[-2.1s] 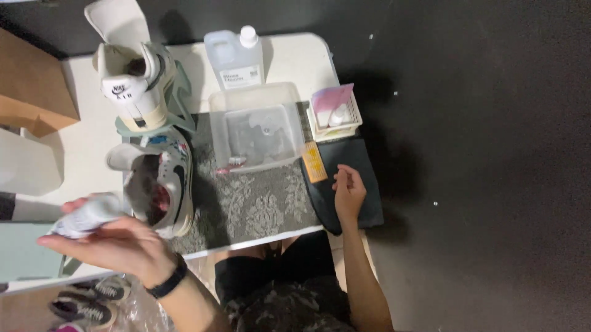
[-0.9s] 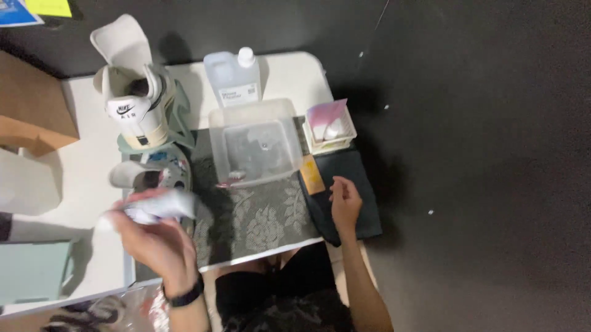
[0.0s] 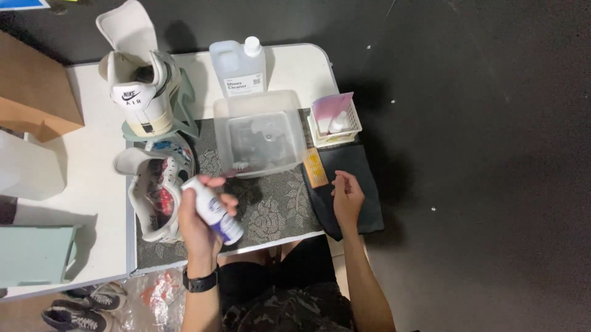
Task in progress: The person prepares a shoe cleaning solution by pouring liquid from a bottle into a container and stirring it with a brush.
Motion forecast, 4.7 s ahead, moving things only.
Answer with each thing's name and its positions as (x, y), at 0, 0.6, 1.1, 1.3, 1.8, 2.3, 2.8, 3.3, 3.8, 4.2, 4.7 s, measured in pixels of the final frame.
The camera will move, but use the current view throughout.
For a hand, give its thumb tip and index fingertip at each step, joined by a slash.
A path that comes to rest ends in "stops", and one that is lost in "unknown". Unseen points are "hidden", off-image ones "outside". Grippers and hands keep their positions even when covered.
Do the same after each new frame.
small white bottle with blue label: (212, 211) (229, 203) (220, 200) (217, 194) (231, 116) (233, 108) (243, 101) (243, 109) (236, 92) (235, 95) (231, 112)
left hand: (189, 188)/(207, 179) (215, 184)/(228, 175) (202, 180)/(217, 174) (192, 172)/(217, 173) (223, 146)/(231, 113) (238, 112)/(243, 108) (249, 102)/(247, 106) (251, 112)/(246, 117) (258, 99)/(233, 105) (256, 103)/(231, 109) (233, 128)/(240, 106)

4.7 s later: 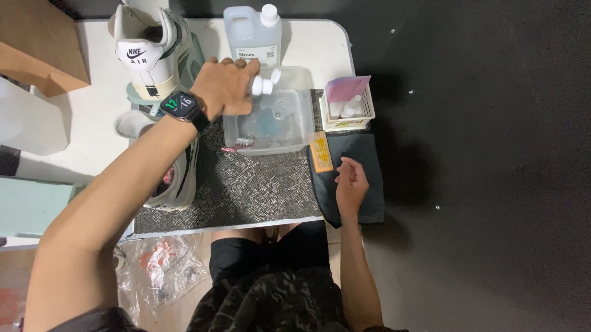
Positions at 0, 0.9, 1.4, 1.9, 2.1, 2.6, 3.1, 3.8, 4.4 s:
small white bottle with blue label: (242, 84) (247, 80) (244, 77) (250, 94) (255, 87) (338, 85) (347, 93) (340, 106) (340, 106)
left hand: (242, 101)/(252, 78) (269, 97)/(248, 101) (257, 95)/(257, 78) (269, 88)/(257, 42) (268, 74)/(261, 49) (348, 76)/(347, 54) (355, 101)/(357, 79) (250, 163)/(240, 182) (219, 191)/(230, 215)
right hand: (346, 164)/(341, 159) (345, 164)/(341, 160) (346, 163)/(341, 159) (345, 162)/(340, 159) (345, 163)/(340, 159) (347, 162)/(342, 159) (345, 165)/(343, 159) (335, 159)/(335, 157) (254, 139)/(251, 134)

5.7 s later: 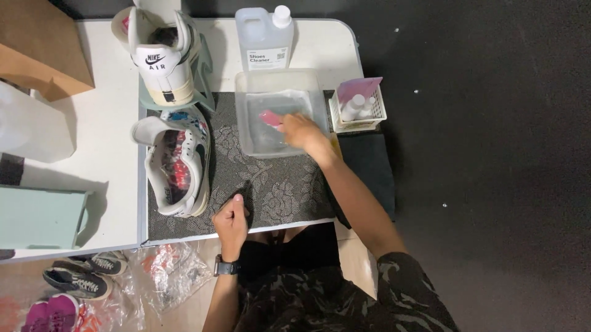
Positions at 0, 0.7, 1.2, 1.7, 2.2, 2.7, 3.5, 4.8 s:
small pink brush: (272, 120) (278, 117) (273, 124) (279, 133) (287, 117) (267, 122) (290, 128) (274, 111)
right hand: (292, 135)/(284, 130) (294, 129)/(290, 129) (290, 133)/(286, 131) (293, 137)/(288, 134) (295, 130)/(292, 124) (286, 129)/(282, 125) (289, 132)/(289, 130) (287, 121)/(283, 123)

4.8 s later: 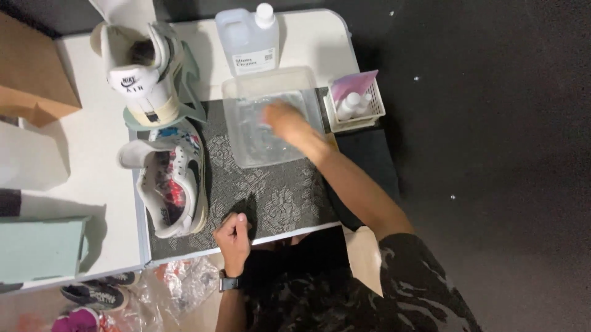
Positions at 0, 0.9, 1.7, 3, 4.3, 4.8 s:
small pink brush: (266, 116) (273, 114) (266, 111) (260, 124) (264, 142) (276, 141)
right hand: (280, 126)/(277, 127) (283, 119)/(282, 124) (284, 119)/(277, 122) (273, 127)/(268, 126) (279, 134)/(279, 139) (280, 135)/(279, 139)

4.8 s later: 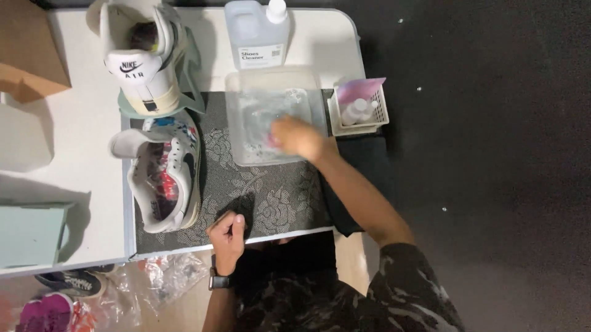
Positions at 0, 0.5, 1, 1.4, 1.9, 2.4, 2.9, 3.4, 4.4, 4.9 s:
small pink brush: (274, 139) (292, 131) (255, 120) (286, 116) (254, 123) (276, 140) (268, 114) (273, 143) (284, 125) (255, 124)
right hand: (278, 134)/(277, 137) (297, 136)/(292, 134) (268, 127)/(265, 127) (288, 127)/(285, 123) (269, 125)/(270, 126) (279, 135)/(278, 136) (278, 130)/(273, 127) (279, 139)/(278, 139) (291, 131)/(290, 133) (271, 132)/(269, 133)

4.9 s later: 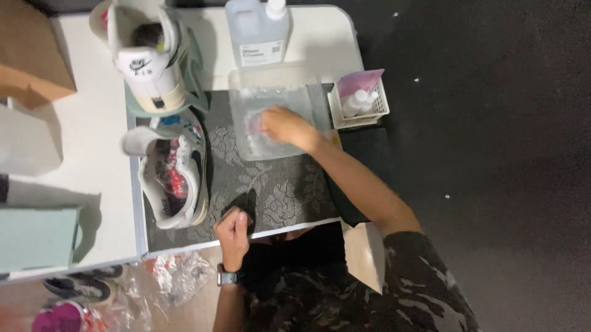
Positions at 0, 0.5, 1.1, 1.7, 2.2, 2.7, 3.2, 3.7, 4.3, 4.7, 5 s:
small pink brush: (260, 124) (280, 107) (266, 121) (278, 143) (276, 105) (274, 142) (277, 106) (280, 140) (287, 131) (275, 138) (277, 144)
right hand: (275, 133)/(273, 133) (287, 122)/(289, 122) (276, 125)/(278, 127) (281, 141)/(284, 141) (284, 126)/(285, 126) (276, 138)/(278, 139) (287, 119)/(282, 125) (279, 134)/(285, 133) (292, 130)/(292, 136) (279, 135)/(282, 134) (283, 135)/(284, 139)

